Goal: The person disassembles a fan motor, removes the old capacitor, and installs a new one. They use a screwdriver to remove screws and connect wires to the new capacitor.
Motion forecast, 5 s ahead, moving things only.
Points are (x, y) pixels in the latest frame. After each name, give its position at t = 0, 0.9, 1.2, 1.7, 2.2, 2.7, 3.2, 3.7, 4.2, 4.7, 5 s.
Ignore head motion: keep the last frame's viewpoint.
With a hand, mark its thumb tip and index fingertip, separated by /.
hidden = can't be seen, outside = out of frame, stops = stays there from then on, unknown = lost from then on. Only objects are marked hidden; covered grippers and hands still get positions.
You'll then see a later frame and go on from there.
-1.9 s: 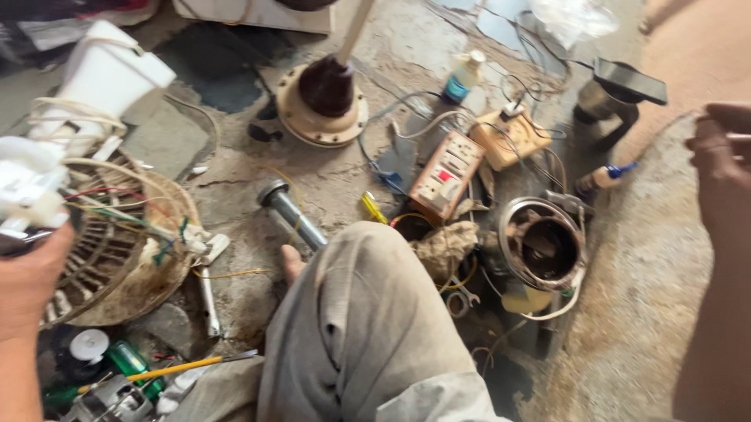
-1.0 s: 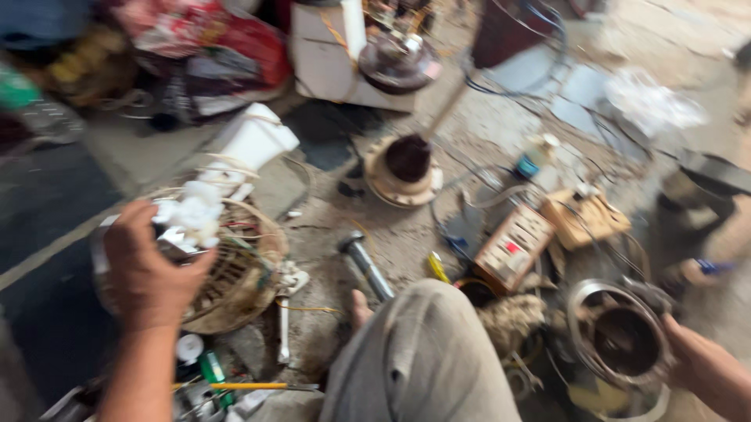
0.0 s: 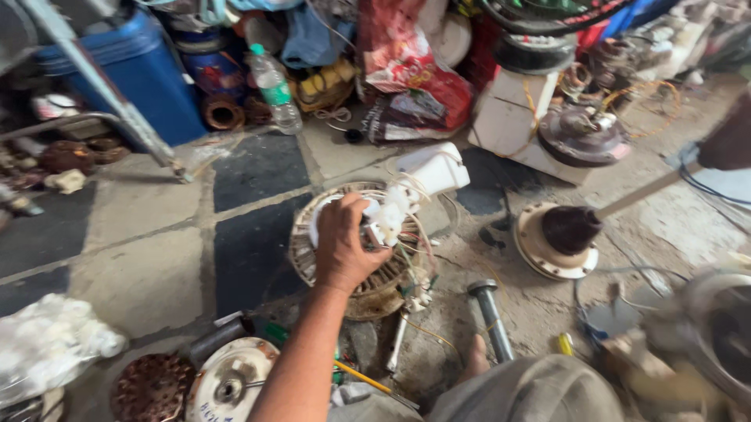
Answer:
steel mixer jar with cream handle: hidden (568, 232) (497, 223) (493, 228) stops
left hand: (387, 247)/(366, 201) (383, 250)/(363, 202) (384, 254)/(363, 204) (383, 260)/(362, 207) (390, 260)/(367, 205) (397, 250)/(366, 207) (400, 256)/(367, 210) (401, 258)/(369, 209) (403, 253)/(367, 211) (401, 257)/(370, 216) (404, 254)/(372, 203)

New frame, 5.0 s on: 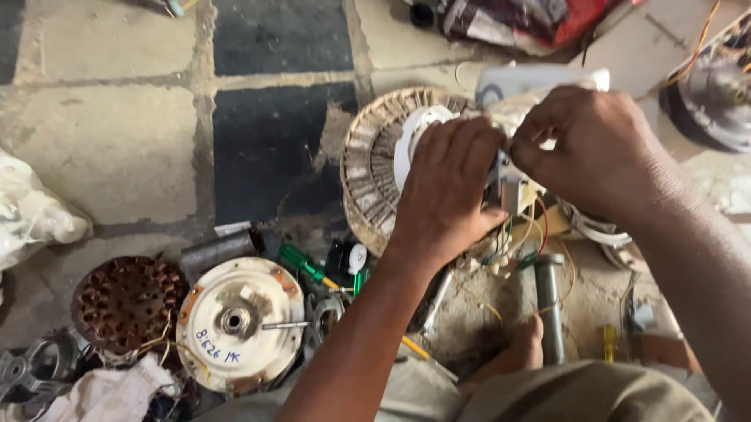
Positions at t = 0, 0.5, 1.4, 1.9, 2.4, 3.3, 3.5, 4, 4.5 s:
fan motor with white plastic gearbox: (505, 173) (503, 171) (516, 167) (512, 164) (491, 164) (491, 164) (491, 164) (491, 164) (506, 164)
left hand: (501, 214)/(499, 137) (497, 210)/(493, 125) (479, 205)/(504, 126) (469, 198)/(491, 113) unknown
right hand: (518, 152)/(529, 140) (513, 145)/(528, 133) (591, 155)/(603, 147) (383, 349)/(376, 321) outside (595, 421)/(604, 419) (629, 416)/(629, 412) (612, 306)/(614, 295) (708, 291)/(710, 275)

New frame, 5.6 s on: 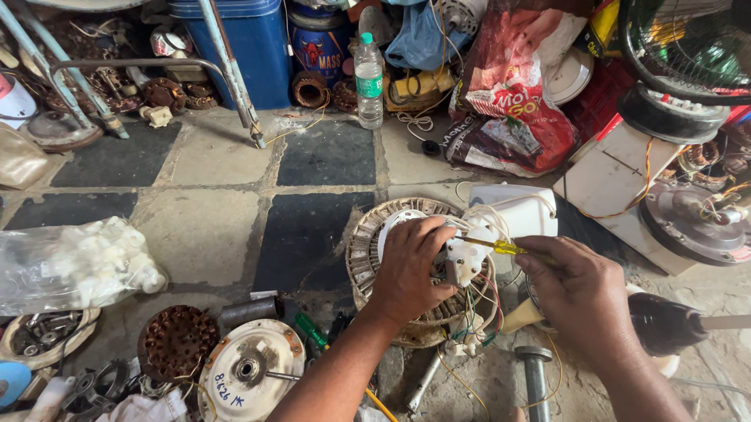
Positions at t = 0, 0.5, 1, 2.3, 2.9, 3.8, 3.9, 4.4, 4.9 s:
fan motor with white plastic gearbox: (455, 253) (456, 253) (457, 253) (453, 253) (449, 254) (444, 257) (449, 257) (443, 252) (437, 250)
small yellow-handled screwdriver: (502, 246) (496, 241) (498, 242) (707, 273) (642, 315) (624, 290) hidden hidden hidden
left hand: (452, 287)/(452, 230) (454, 286)/(452, 228) (455, 285)/(451, 228) (446, 281)/(446, 225) (442, 286)/(440, 228) (430, 293)/(433, 233) (432, 296)/(434, 233) (427, 284)/(436, 226) (415, 279)/(427, 225)
right hand: (522, 261)/(523, 245) (514, 247)/(521, 231) (511, 246)/(518, 222) outside/(744, 252) (546, 307)/(533, 295) (536, 295)/(539, 291) (544, 287)/(541, 273) (455, 289)/(456, 292) (436, 277)/(435, 278)

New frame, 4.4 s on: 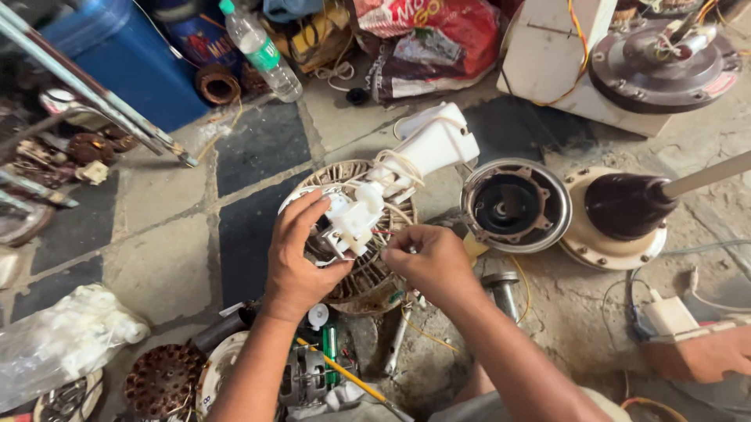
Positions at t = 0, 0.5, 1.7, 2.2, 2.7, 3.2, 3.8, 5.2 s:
small yellow-handled screwdriver: hidden hidden hidden hidden (429, 208) (416, 213) (406, 226) (388, 233)
left hand: (351, 257)/(326, 200) (338, 256)/(319, 202) (362, 242)/(321, 201) (360, 241)/(320, 201) (358, 237)/(318, 202) (358, 241)/(319, 201) (359, 244)/(319, 202) (368, 255)/(333, 200)
right hand: (384, 251)/(388, 253) (364, 244)/(366, 245) (365, 233)/(368, 235) (366, 230)/(367, 231) (429, 191)/(435, 188) (409, 211)/(416, 204) (389, 233)/(406, 218) (388, 228)/(399, 225)

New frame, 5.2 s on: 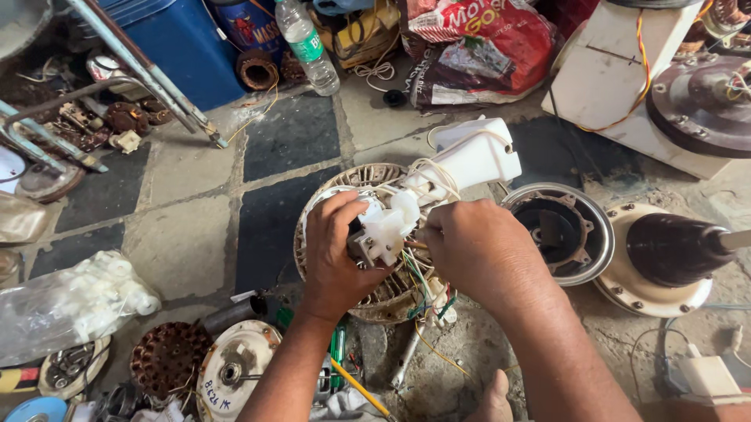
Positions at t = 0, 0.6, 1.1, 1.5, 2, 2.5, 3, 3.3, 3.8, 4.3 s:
small yellow-handled screwdriver: (418, 245) (420, 248) (426, 248) (424, 247) (426, 253) (427, 252) (419, 245) (416, 244) (429, 256) (429, 255)
right hand: (419, 240)/(430, 238) (425, 243)/(437, 244) (418, 260)/(428, 248) (422, 259)/(430, 243) (417, 257)/(422, 244) (415, 262)/(429, 249) (425, 256)/(435, 250) (418, 264)/(432, 246) stops

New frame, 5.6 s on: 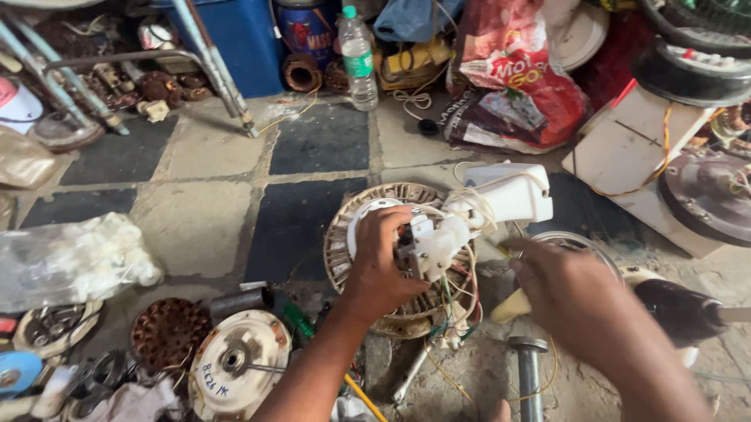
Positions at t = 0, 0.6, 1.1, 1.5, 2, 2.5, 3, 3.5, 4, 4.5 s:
fan motor with white plastic gearbox: (427, 246) (426, 249) (432, 250) (429, 247) (434, 246) (437, 245) (432, 244) (434, 245) (443, 262) (444, 276)
small yellow-handled screwdriver: (507, 250) (472, 243) (457, 234) (483, 238) (496, 241) (478, 235) (474, 232) (470, 234) (516, 274) (595, 279)
left hand: (425, 279)/(408, 216) (433, 277)/(416, 222) (440, 273)/(417, 224) (445, 261)/(409, 217) (448, 277)/(412, 219) (450, 281)/(417, 221) (445, 259)/(416, 212) (446, 271)/(418, 217) (393, 263)/(385, 227) (386, 221)/(391, 221)
right hand: (503, 274)/(498, 253) (459, 258)/(452, 232) (464, 239)/(471, 232) (485, 236)/(494, 230) (489, 249)/(504, 244) (501, 248)/(510, 239) (491, 245)/(501, 237) (473, 247)/(488, 237) (485, 267)/(519, 252) (568, 274)/(567, 265)

